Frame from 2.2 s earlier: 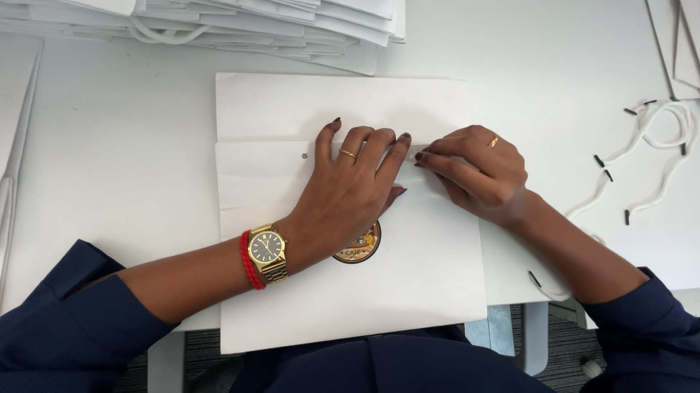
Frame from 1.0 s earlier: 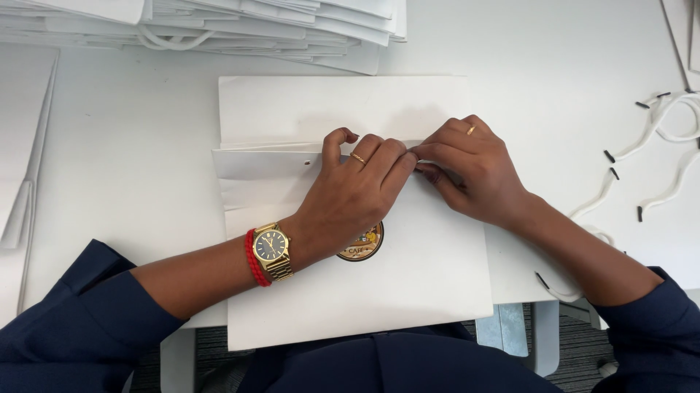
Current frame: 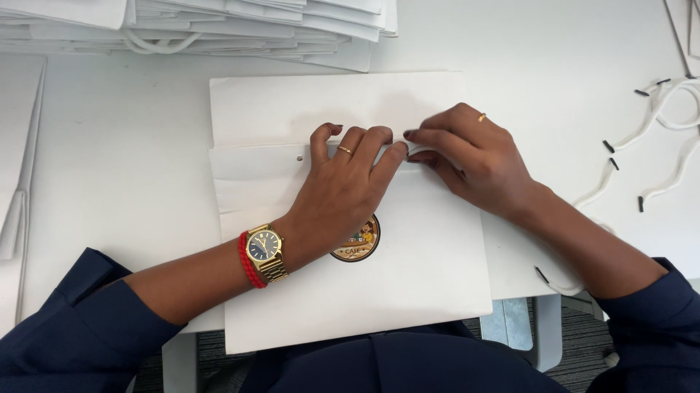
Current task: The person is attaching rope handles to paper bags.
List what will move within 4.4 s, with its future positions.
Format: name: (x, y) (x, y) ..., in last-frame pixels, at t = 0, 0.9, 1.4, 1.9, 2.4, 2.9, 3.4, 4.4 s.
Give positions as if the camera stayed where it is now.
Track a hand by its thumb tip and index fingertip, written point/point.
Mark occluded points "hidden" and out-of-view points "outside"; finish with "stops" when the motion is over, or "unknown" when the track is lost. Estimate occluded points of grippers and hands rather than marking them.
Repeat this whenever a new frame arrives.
left hand: (376, 170)/(400, 146) (374, 168)/(397, 138) (371, 169)/(397, 140) (381, 168)/(397, 146) (388, 172)/(399, 160) (376, 168)/(398, 144) (387, 175)/(402, 138) (393, 170)/(400, 153)
right hand: (421, 155)/(415, 135) (429, 159)/(419, 150) (422, 161)/(420, 156) (413, 161)/(420, 156) (419, 167)/(410, 150) (416, 165)/(413, 141) (421, 154)/(421, 154) (431, 154)/(431, 151)

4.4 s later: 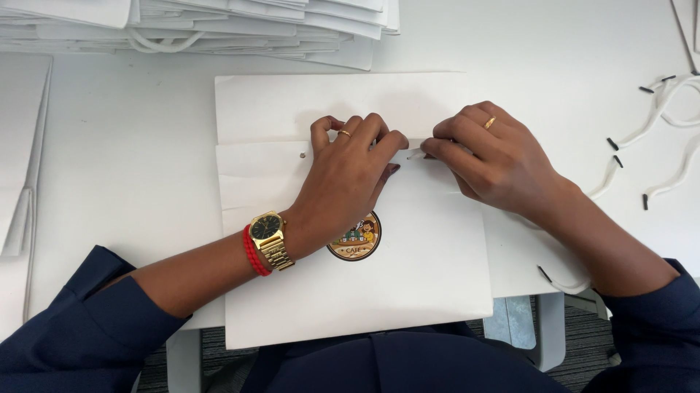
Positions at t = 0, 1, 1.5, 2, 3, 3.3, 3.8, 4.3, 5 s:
white paper bag with cafe logo: (353, 210) (349, 204) (358, 204) (359, 210) (364, 209) (368, 206) (369, 207) (376, 220) (374, 213)
white rope handle with black tips: (417, 156) (438, 230) (398, 205) (397, 232) (386, 226) (392, 227) (393, 228) (401, 244) (390, 234)
left hand: (394, 165)/(401, 149) (418, 245)/(428, 232) (342, 211)/(367, 160) (309, 168)/(301, 147) (319, 168)/(317, 145) (316, 168)/(317, 145) (325, 164)/(320, 147) (341, 177)/(327, 166) (327, 158)/(323, 152)
right hand: (433, 149)/(433, 146) (524, 159)/(523, 148) (494, 163)/(477, 155) (405, 190)/(403, 174) (329, 165)/(326, 158) (330, 172)/(324, 164) (341, 145)/(331, 139) (344, 164)/(338, 162) (341, 184)/(365, 178)

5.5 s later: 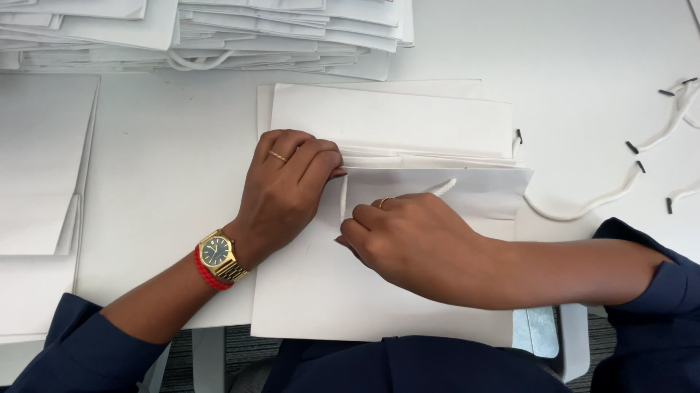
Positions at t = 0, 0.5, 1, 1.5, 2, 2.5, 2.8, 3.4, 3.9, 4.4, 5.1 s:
white paper bag with cafe logo: (386, 215) (389, 212) (546, 127) (438, 149) (384, 170) (383, 195) (381, 210) (376, 213) (372, 210) (376, 202) (378, 202)
white rope handle with black tips: (346, 213) (383, 273) (519, 153) (432, 99) (377, 120) (379, 122) (379, 110) (375, 114) (376, 107) stops
white rope handle with black tips: (563, 216) (563, 216) (563, 216) (563, 216) (563, 216) (563, 216) (539, 213) (508, 121) (451, 124) (460, 121) (461, 128)
left hand: (340, 169)/(332, 163) (350, 182)/(337, 174) (327, 259)/(334, 283) (422, 292)/(421, 284) (396, 270)/(395, 242) (385, 207)/(393, 191) (409, 182)/(386, 170) (421, 183)/(377, 175) (422, 183)/(377, 175) (405, 172)/(386, 186) (405, 168)/(384, 190)
right hand: (353, 241)/(373, 237) (404, 197)/(399, 164) (620, 105)/(623, 51) (543, 230)/(511, 176) (498, 263)/(432, 212) (569, 203)/(541, 185) (538, 144)/(523, 120) (518, 111)/(504, 113) (440, 172)/(455, 188) (440, 174)/(453, 168) (448, 178)/(455, 175)

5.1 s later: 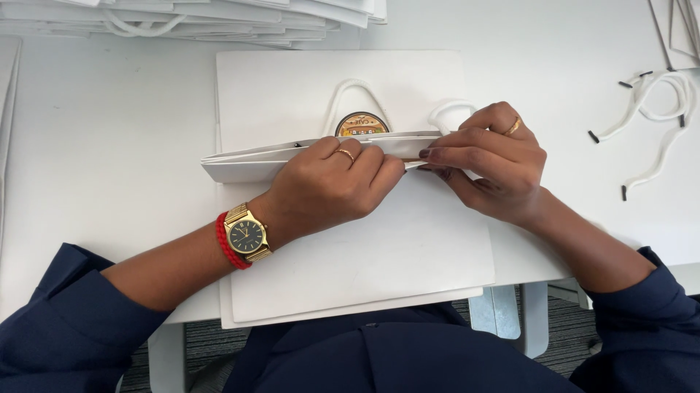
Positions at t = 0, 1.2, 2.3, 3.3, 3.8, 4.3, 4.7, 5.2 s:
white rope handle with black tips: (352, 83) (355, 84) (345, 117) (356, 107) (360, 106) (364, 111) (356, 116) (360, 111)
white rope handle with black tips: (441, 108) (455, 109) (401, 198) (417, 246) (423, 246) stops
white rope handle with black tips: (564, 285) (564, 285) (564, 285) (578, 255) (582, 248) (524, 48) (518, 35) (518, 35)
left hand: (383, 149)/(362, 171) (383, 148)/(364, 169) (379, 294)/(389, 275) (322, 242)/(322, 227) (320, 233)/(322, 217) (325, 232)/(326, 216) (314, 207)/(319, 197) (314, 158)/(297, 153)
right hand: (425, 163)/(432, 159) (437, 162)/(450, 157) (594, 167)/(576, 167) (520, 259)/(509, 245) (591, 238)/(589, 207) (613, 128)/(621, 104) (515, 211)/(515, 193) (516, 238)/(512, 210)

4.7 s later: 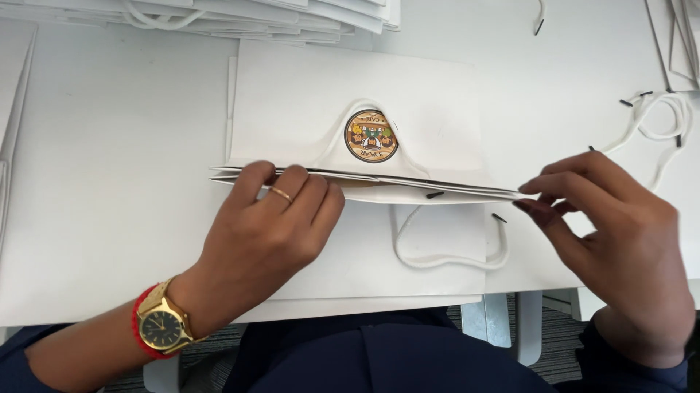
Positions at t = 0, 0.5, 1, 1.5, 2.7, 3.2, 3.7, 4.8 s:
white paper bag with cafe logo: (361, 175) (357, 179) (354, 178) (357, 182) (359, 189) (362, 188) (366, 188) (371, 186)
white rope handle with black tips: (363, 103) (368, 98) (365, 95) (370, 94) (368, 93) (373, 92) (377, 92) (379, 85)
white rope handle with black tips: (421, 263) (421, 263) (437, 247) (430, 261) (422, 175) (415, 185) (431, 181) (398, 237)
left hand: (314, 199)/(320, 189) (316, 146)/(298, 141) (306, 140)/(293, 141) (307, 133)/(299, 139) (293, 132)/(300, 134) (300, 138)/(304, 138) (304, 137)/(307, 136) (313, 153)/(315, 142)
right hand: (525, 213)/(527, 194) (522, 240)/(521, 210) (533, 248)/(532, 225) (518, 248)/(517, 232) (305, 174)/(298, 169) (304, 206)/(296, 200) (324, 168)/(319, 163) (329, 156)/(340, 147)

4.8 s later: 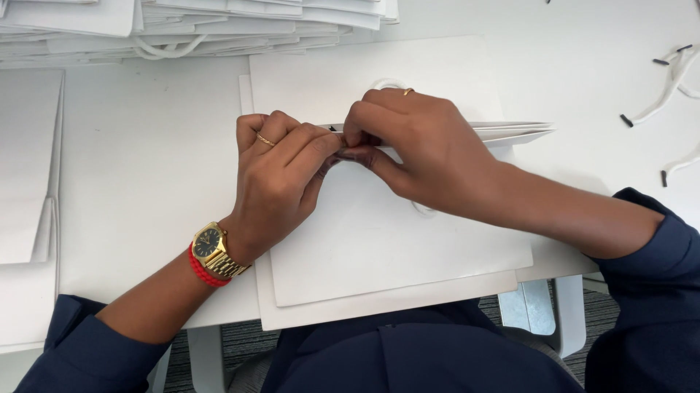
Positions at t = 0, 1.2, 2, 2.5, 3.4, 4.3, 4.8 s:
white paper bag with cafe logo: (392, 175) (395, 169) (401, 161) (405, 145) (492, 147) hidden hidden
white paper bag with cafe logo: (383, 305) (383, 305) (383, 305) (383, 305) (383, 305) (383, 305) (372, 178)
white rope handle with black tips: (388, 83) (390, 81) (392, 83) (399, 79) (426, 88) hidden hidden
white rope handle with black tips: (422, 210) (360, 145) (410, 210) (378, 244) (408, 293) hidden hidden
left hand: (336, 152)/(337, 142) (330, 147)/(339, 142) (347, 179)/(359, 162) (347, 219)/(326, 165) (343, 210)/(306, 165) outside (388, 175)/(382, 113)
right hand: (351, 153)/(360, 142) (380, 177)/(363, 159) (375, 270)/(337, 251) (539, 146)/(550, 116) (599, 176)/(586, 137) (570, 157)/(572, 85) (456, 216)/(443, 171)

